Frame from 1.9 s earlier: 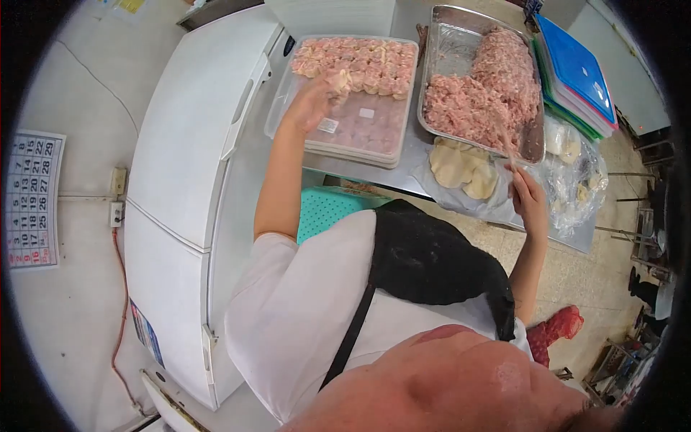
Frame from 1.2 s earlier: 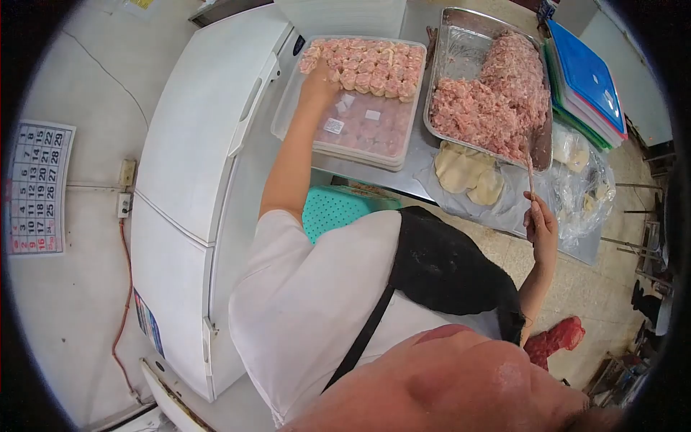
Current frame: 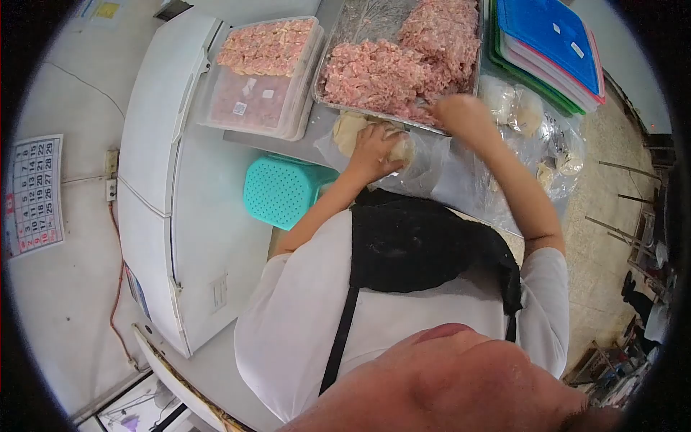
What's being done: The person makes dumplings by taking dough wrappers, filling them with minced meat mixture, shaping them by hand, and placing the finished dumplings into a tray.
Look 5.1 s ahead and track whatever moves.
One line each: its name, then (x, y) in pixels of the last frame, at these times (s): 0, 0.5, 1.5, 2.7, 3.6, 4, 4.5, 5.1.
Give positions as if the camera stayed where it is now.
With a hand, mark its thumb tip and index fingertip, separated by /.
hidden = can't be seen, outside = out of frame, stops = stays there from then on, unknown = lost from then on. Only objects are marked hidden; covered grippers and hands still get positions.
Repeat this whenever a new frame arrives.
metal spreading knife: (430, 108) (430, 122) (368, 71) (409, 85) (306, 95) (342, 105) (473, 144) (463, 105)
dumpling wrapper / meat dumpling: hidden (372, 132) (332, 51) (361, 83) (279, 92) (221, 92) (227, 68) (229, 70)
left hand: (402, 160)/(405, 138) (376, 127)/(382, 121) (294, 29)/(339, 29) (379, 94)/(365, 67) (289, 113)/(294, 73) (228, 108)/(226, 92) (231, 72)/(214, 58) (305, 103)/(302, 77)
right hand: (438, 112)/(449, 113) (441, 123)/(454, 128) (403, 98)/(406, 84) (434, 102)/(432, 87) (325, 111)/(327, 87) (354, 129)/(360, 118) (463, 179)/(465, 166) (482, 107)/(496, 110)

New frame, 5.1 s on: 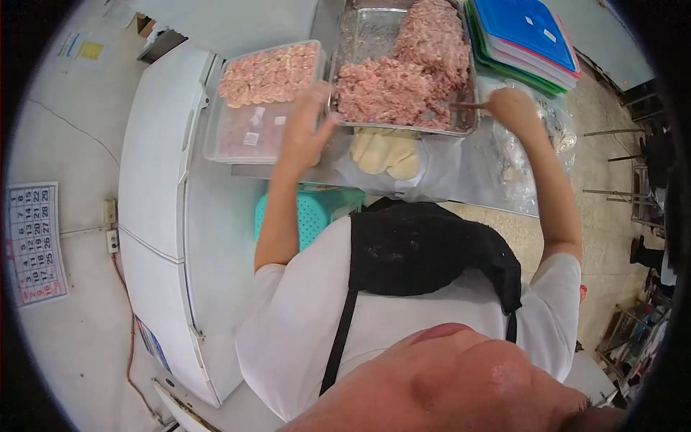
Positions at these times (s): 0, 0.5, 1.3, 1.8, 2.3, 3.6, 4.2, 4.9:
metal spreading knife: (470, 106) (446, 125) (430, 97) (427, 89) (433, 86) (396, 80) (421, 112) (428, 109)
dumpling wrapper / meat dumpling: hidden hidden (397, 133) (393, 118) (393, 89) (365, 72) (378, 101) (373, 109)
left hand: (338, 118)/(332, 93) (414, 163)/(413, 155) (386, 130)/(390, 126) (381, 119)/(380, 120) (368, 76)/(381, 72) (333, 51)/(360, 50) (397, 119)/(405, 90) (397, 125)/(386, 94)
right hand: (487, 104)/(498, 105) (464, 128)/(466, 127) (448, 99)/(443, 111) (440, 95)/(428, 105) (445, 93)/(432, 101) (428, 90)/(431, 82) (442, 121)/(439, 117) (458, 121)/(449, 112)

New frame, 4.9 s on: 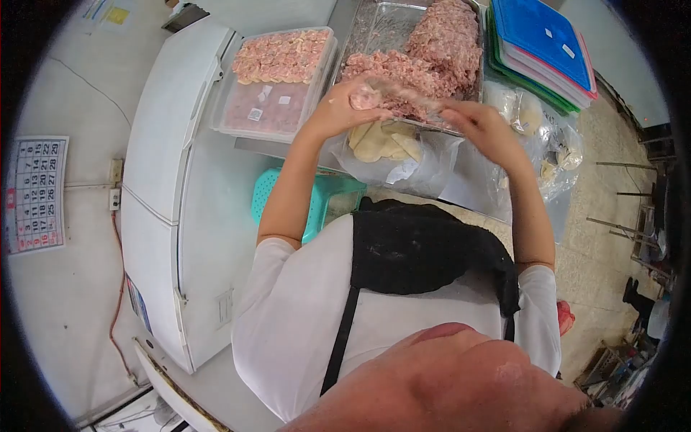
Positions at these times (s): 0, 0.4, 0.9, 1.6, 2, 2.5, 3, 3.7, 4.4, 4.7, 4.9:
metal spreading knife: (419, 102) (360, 106) (335, 117) (465, 158) (456, 130) (479, 78) (459, 95) (429, 111) (406, 58) (411, 77) (405, 76)
dumpling wrapper / meat dumpling: (365, 96) (333, 94) (257, 101) (234, 74) stops
dumpling wrapper / meat dumpling: hidden hidden hidden hidden hidden hidden (401, 137) (347, 95) (374, 51) (366, 62) (370, 57)
left hand: (387, 114)/(381, 83) (346, 113)/(344, 93) (260, 120)/(259, 102) (233, 83)/(227, 70) (236, 80)/(231, 66) (385, 151)/(391, 137) (400, 134)/(401, 132) (340, 90)/(344, 82) (335, 30)/(376, 29) (333, 49)/(365, 47) (325, 42)/(364, 40)
right hand: (447, 116)/(441, 107) (394, 118)/(394, 100) (351, 131)/(359, 119) (458, 192)/(462, 179) (454, 162)/(461, 147) (489, 82)/(496, 84) (484, 99)/(485, 103) (445, 113)/(454, 122) (415, 71)/(418, 68) (433, 95)/(435, 86) (428, 96)/(427, 82)

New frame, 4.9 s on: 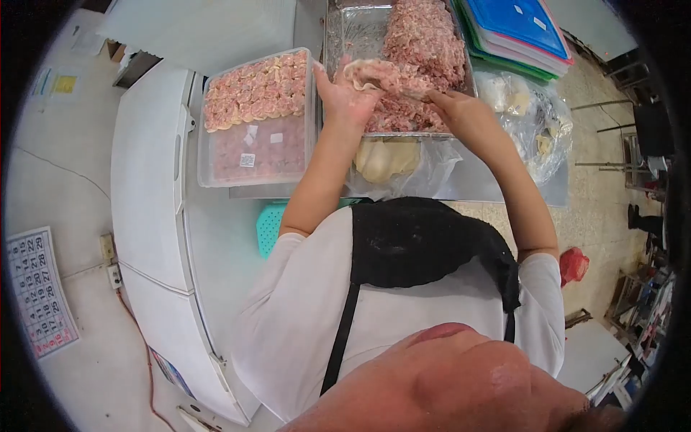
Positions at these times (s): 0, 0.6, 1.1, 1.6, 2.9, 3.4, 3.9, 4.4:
metal spreading knife: (412, 92) (458, 93) (442, 81) (468, 79) (301, 148) (434, 149) (450, 178) (427, 120)
dumpling wrapper / meat dumpling: (365, 76) (401, 81) (392, 93) (415, 87) (281, 141) (281, 131) (295, 121) (296, 122)
left hand: (313, 67)/(354, 58) (427, 86)/(412, 46) (414, 101)/(396, 88) (435, 91)/(413, 48) (300, 155)/(291, 126) (285, 143)/(276, 116) (298, 131)/(290, 92) (282, 125)/(280, 90)
right hand: (441, 110)/(435, 95) (484, 105)/(474, 100) (476, 90)/(469, 80) (499, 95)/(488, 83) (346, 158)/(344, 141) (446, 184)/(444, 172) (453, 208)/(454, 195) (444, 148)/(443, 144)

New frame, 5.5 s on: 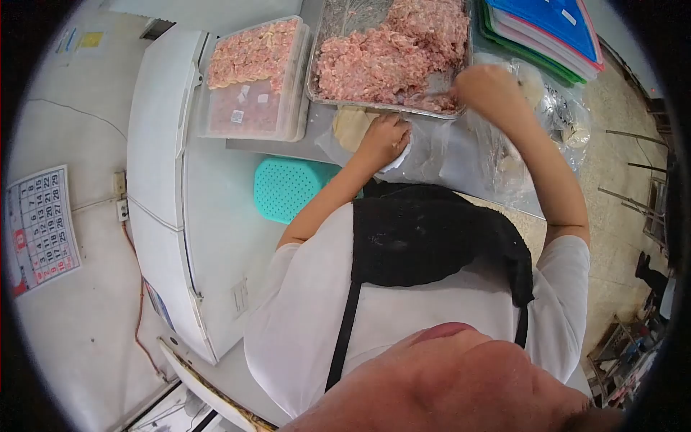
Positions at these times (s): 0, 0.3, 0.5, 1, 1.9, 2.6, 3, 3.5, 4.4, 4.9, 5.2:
metal spreading knife: (443, 93) (431, 102) (456, 94) (412, 102) (425, 64) (370, 67) (412, 60) (412, 83) (400, 83) (296, 116) (368, 105)
dumpling wrapper / meat dumpling: hidden hidden hidden (378, 133) (352, 82) (333, 54) (339, 44) (368, 78) (355, 83) (275, 102) (240, 103)
left hand: (407, 135)/(407, 127) (412, 139)/(414, 132) (397, 109)/(399, 100) (376, 137)/(379, 126) (339, 65)/(353, 61) (291, 37)/(334, 31) (351, 52)/(351, 27) (384, 93)/(385, 73) (372, 101)/(366, 77) (287, 120)/(282, 95) (241, 116)/(240, 99)
right hand: (466, 87)/(469, 88) (453, 107)/(456, 108) (474, 91)/(478, 93) (428, 111)/(436, 112) (437, 74)/(436, 73) (405, 85)/(399, 68) (428, 73)/(427, 70) (433, 86)/(427, 74) (433, 90)/(430, 73) (316, 132)/(323, 112) (375, 137)/(381, 125)

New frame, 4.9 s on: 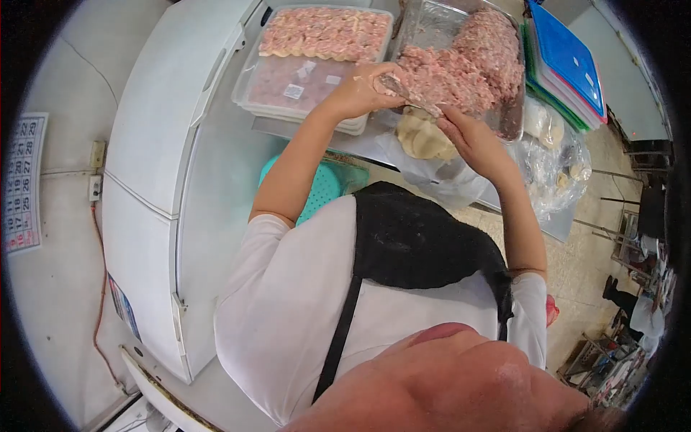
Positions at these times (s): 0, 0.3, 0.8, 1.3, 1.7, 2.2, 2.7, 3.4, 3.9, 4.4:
metal spreading knife: (419, 104) (470, 117) (494, 141) (526, 108) (506, 130) (503, 111) (479, 84) stops
dumpling wrapper / meat dumpling: (387, 83) (318, 74) (348, 67) stops
round dumpling wrapper: hidden hidden hidden hidden hidden (447, 140) (436, 119) (429, 125) (456, 142) (465, 73)
left hand: (403, 105)/(399, 79) (320, 87)/(318, 70) (354, 74)/(344, 39) (388, 80)/(388, 47) (452, 154)/(455, 142) (446, 145)/(447, 137) (427, 100)/(434, 106) (430, 121)/(434, 115) (455, 118)/(459, 115) (433, 35)/(467, 45)
right hand: (444, 125)/(445, 109) (475, 145)/(473, 137) (497, 166)/(487, 162) (539, 109)/(549, 115) (529, 130)/(530, 132) (522, 119)/(524, 121) (492, 91)/(493, 88) (447, 93)/(453, 95) (487, 90)/(477, 93) (487, 98)/(488, 86)

